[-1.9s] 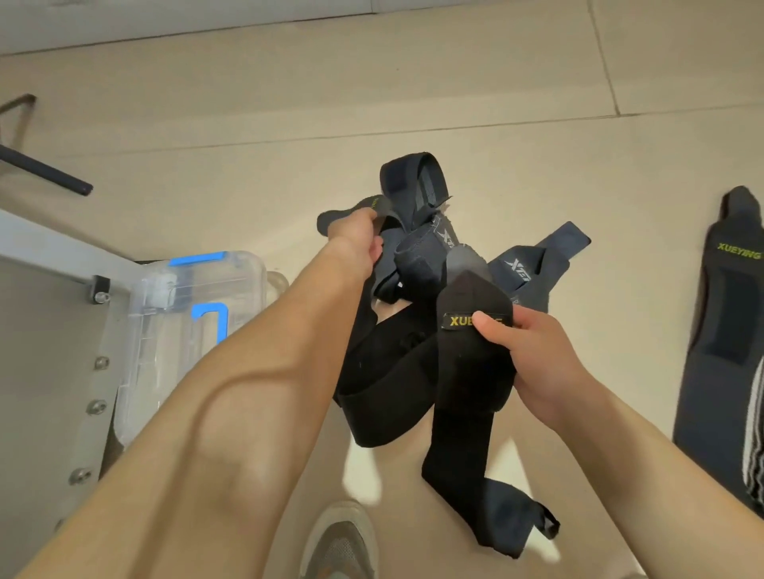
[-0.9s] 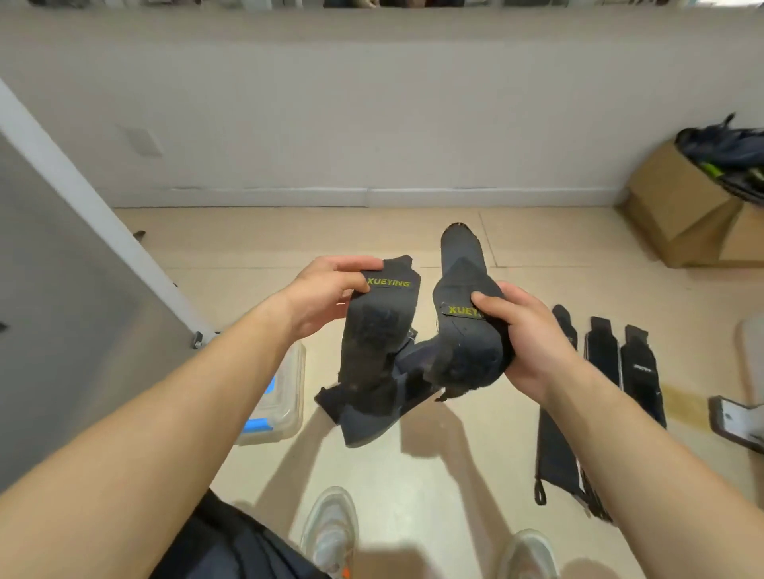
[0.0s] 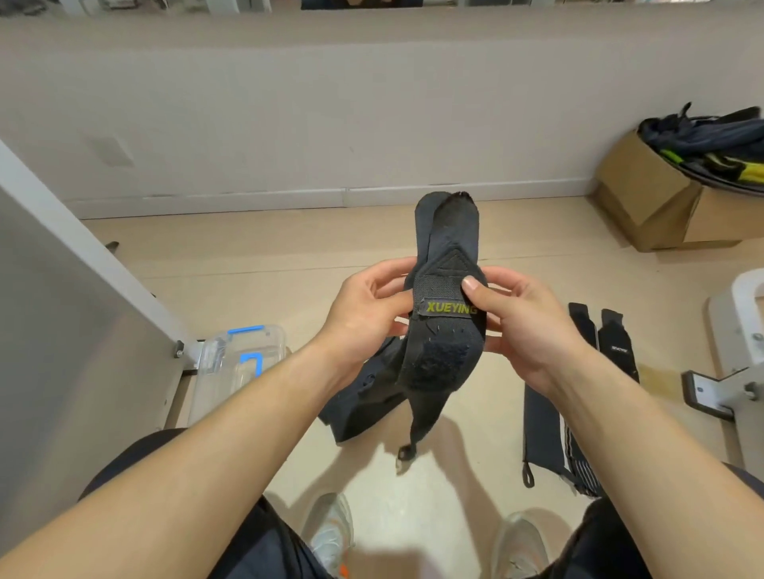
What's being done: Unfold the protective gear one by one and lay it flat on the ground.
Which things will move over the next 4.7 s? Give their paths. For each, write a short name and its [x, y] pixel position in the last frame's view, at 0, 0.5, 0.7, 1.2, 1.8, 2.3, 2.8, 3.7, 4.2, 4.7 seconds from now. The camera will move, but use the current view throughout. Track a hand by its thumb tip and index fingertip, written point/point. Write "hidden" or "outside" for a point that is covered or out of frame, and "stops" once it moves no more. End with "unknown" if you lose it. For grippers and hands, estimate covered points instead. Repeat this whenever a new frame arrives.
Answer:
black XUEYING wrist wrap: [442, 358] [450, 360] [452, 368] [439, 354] [433, 370] [442, 341] [475, 346] [490, 373] [492, 364] [491, 366]
black XUEYING wrist wrap: [406, 352] [416, 357] [409, 377] [408, 382] [407, 388] hidden hidden hidden hidden hidden
left hand: [429, 292]/[430, 262] [422, 292]/[447, 270] [418, 271]/[442, 274] [419, 269]/[430, 280] [420, 257]/[430, 272] [457, 270]/[456, 281] [462, 385]/[465, 379] [484, 414]/[483, 405] [483, 389]/[486, 386] [458, 419]/[468, 411]
right hand: [462, 281]/[450, 276] [463, 278]/[456, 276] [461, 280]/[454, 280] [441, 274]/[432, 305] [428, 296]/[416, 297] [472, 253]/[454, 264] [565, 237]/[536, 236] [524, 323]/[529, 300] [510, 323]/[523, 327] [503, 406]/[510, 408]

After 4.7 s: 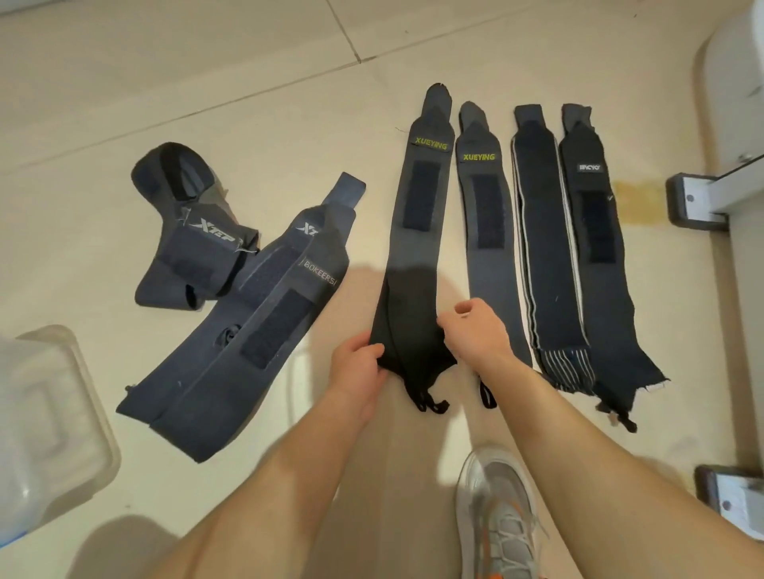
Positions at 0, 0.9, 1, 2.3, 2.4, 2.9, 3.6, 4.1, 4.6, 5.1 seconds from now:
black XUEYING wrist wrap: [414, 251] [426, 259] [427, 260] [429, 266] stops
dark XTEP wrist wrap: [223, 322] [223, 322] [223, 322] [223, 322] [223, 322] [198, 361] [276, 323] [243, 323] [281, 320] [263, 315]
dark XTEP wrist wrap: [207, 248] [207, 248] [207, 248] [207, 248] [207, 248] [207, 248] [207, 248] [207, 248] [217, 250] [196, 288]
dark BOKEERSI wrist wrap: [269, 340] [269, 340] [269, 340] [303, 343] [305, 347] [303, 355] [313, 359] [309, 356] [289, 381] [289, 381]
left hand: [380, 354]/[393, 335] [394, 354]/[412, 368] [409, 348]/[410, 370] [271, 326]/[263, 310] [278, 334]/[277, 324] [240, 299]/[248, 281] [283, 259]/[279, 272] [216, 262]/[204, 293] [205, 217]/[170, 216] [190, 266]/[207, 244]
right hand: [441, 316]/[451, 310] [451, 353]/[449, 364] [455, 361]/[450, 365] [320, 266]/[341, 278] [321, 270]/[329, 273] [313, 288]/[311, 252] [356, 289]/[339, 268] [313, 256]/[322, 231] [285, 243]/[287, 248] [242, 235]/[225, 239]

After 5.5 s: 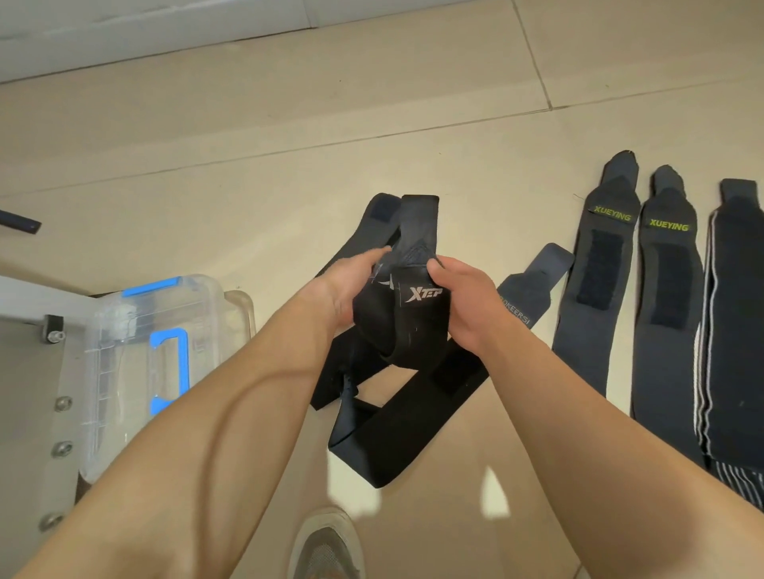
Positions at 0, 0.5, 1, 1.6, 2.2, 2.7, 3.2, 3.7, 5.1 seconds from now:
dark XTEP wrist wrap: [420, 334] [467, 325] [540, 206] hidden hidden hidden hidden hidden hidden
dark XTEP wrist wrap: [375, 313] [424, 309] hidden hidden hidden hidden hidden hidden hidden
left hand: [393, 249]/[402, 271] [442, 201]/[440, 258] unknown
right hand: [429, 266]/[412, 266] [481, 241]/[457, 242] unknown

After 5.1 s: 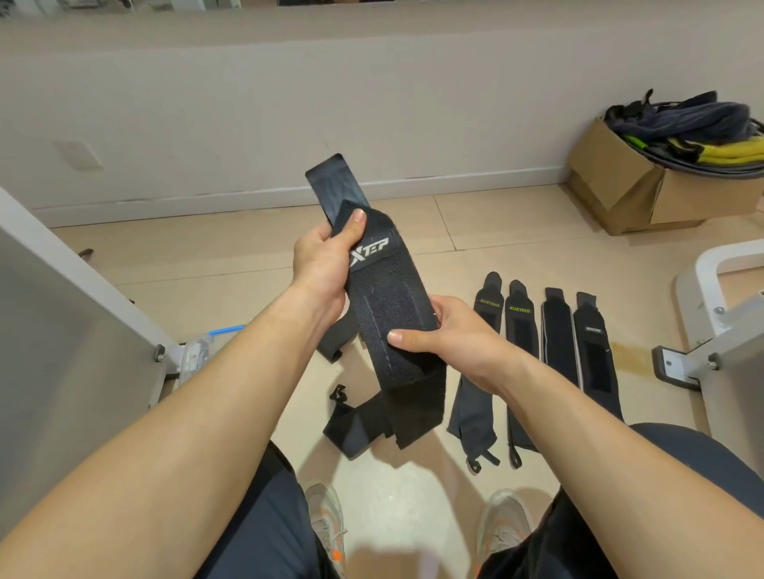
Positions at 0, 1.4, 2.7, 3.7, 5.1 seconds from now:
dark XTEP wrist wrap: [396, 322] [449, 351] [445, 350] [437, 335] [436, 353]
left hand: [366, 217]/[369, 222] [417, 298]/[428, 308] [427, 324]/[428, 355] [430, 367]/[433, 371] [436, 362]/[437, 336]
right hand: [387, 333]/[386, 313] [466, 299]/[458, 281] [458, 310]/[462, 300] [451, 291]/[469, 277] [441, 316]/[447, 300]

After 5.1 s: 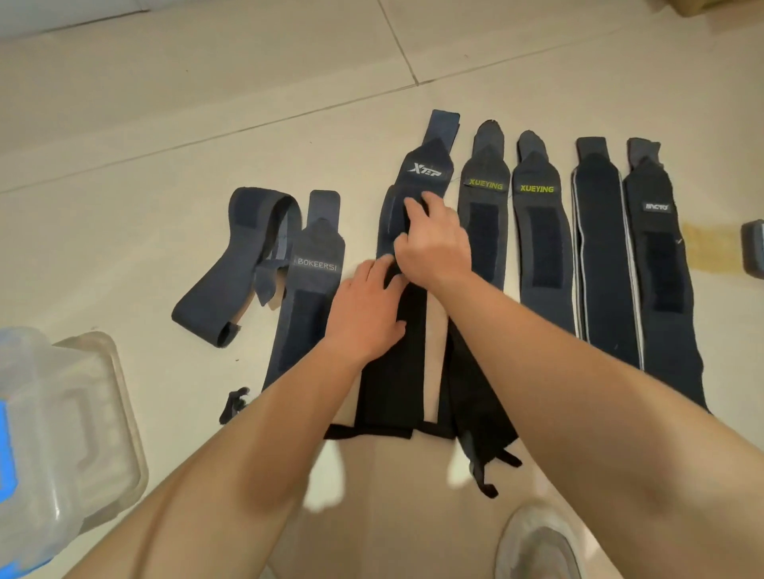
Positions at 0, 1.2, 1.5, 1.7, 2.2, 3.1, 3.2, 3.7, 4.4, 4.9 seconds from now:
dark BOKEERSI wrist wrap: [298, 334] [319, 350] [330, 360] [330, 360] [304, 330] [234, 264] [251, 280] [322, 308] [345, 312] [264, 304]
dark BOKEERSI wrist wrap: [236, 263] [236, 263] [218, 242] [222, 236] [154, 241] hidden hidden hidden hidden hidden
left hand: [405, 316]/[402, 268] [239, 319]/[234, 310] [273, 289]/[255, 252] [253, 269]/[259, 268] [140, 179]/[142, 204] unknown
right hand: [406, 233]/[413, 196] [318, 254]/[340, 231] [305, 258]/[346, 228] [308, 255]/[328, 235] [230, 223]/[232, 224] unknown

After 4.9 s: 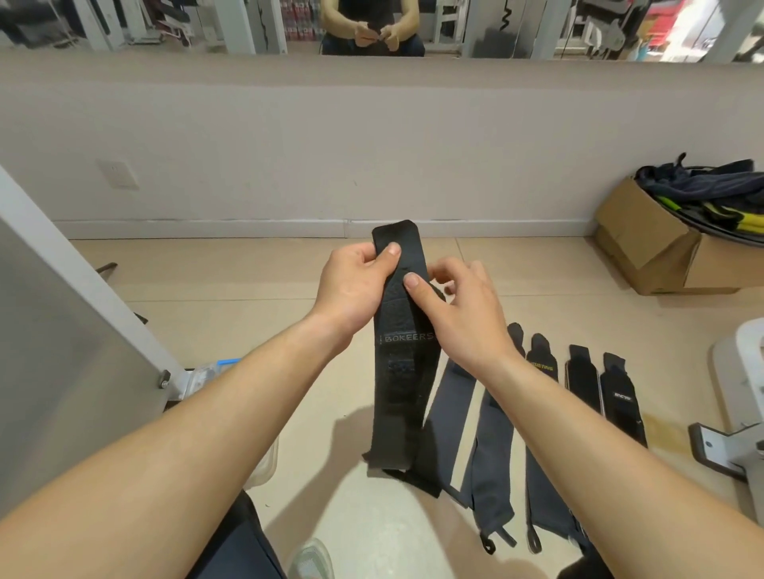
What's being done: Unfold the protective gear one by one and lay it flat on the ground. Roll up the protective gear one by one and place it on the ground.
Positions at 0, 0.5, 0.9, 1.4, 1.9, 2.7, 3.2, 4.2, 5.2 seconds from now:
dark BOKEERSI wrist wrap: [403, 364] [390, 350] [399, 358] [387, 344] [392, 341] [429, 322] [400, 331] [389, 371] [399, 370]
left hand: [393, 243]/[399, 272] [361, 233]/[378, 250] [363, 214]/[390, 251] [371, 226]/[384, 251] [370, 219]/[379, 231] [421, 340]/[424, 347] [374, 291]/[387, 294] [421, 298]/[403, 306] [412, 270]/[400, 296]
right hand: [408, 272]/[420, 278] [388, 306]/[381, 291] [397, 285]/[387, 279] [383, 293]/[372, 294] [385, 316]/[376, 319] [489, 240]/[472, 253] [411, 341]/[409, 338] [428, 313]/[448, 316] [455, 257]/[438, 269]

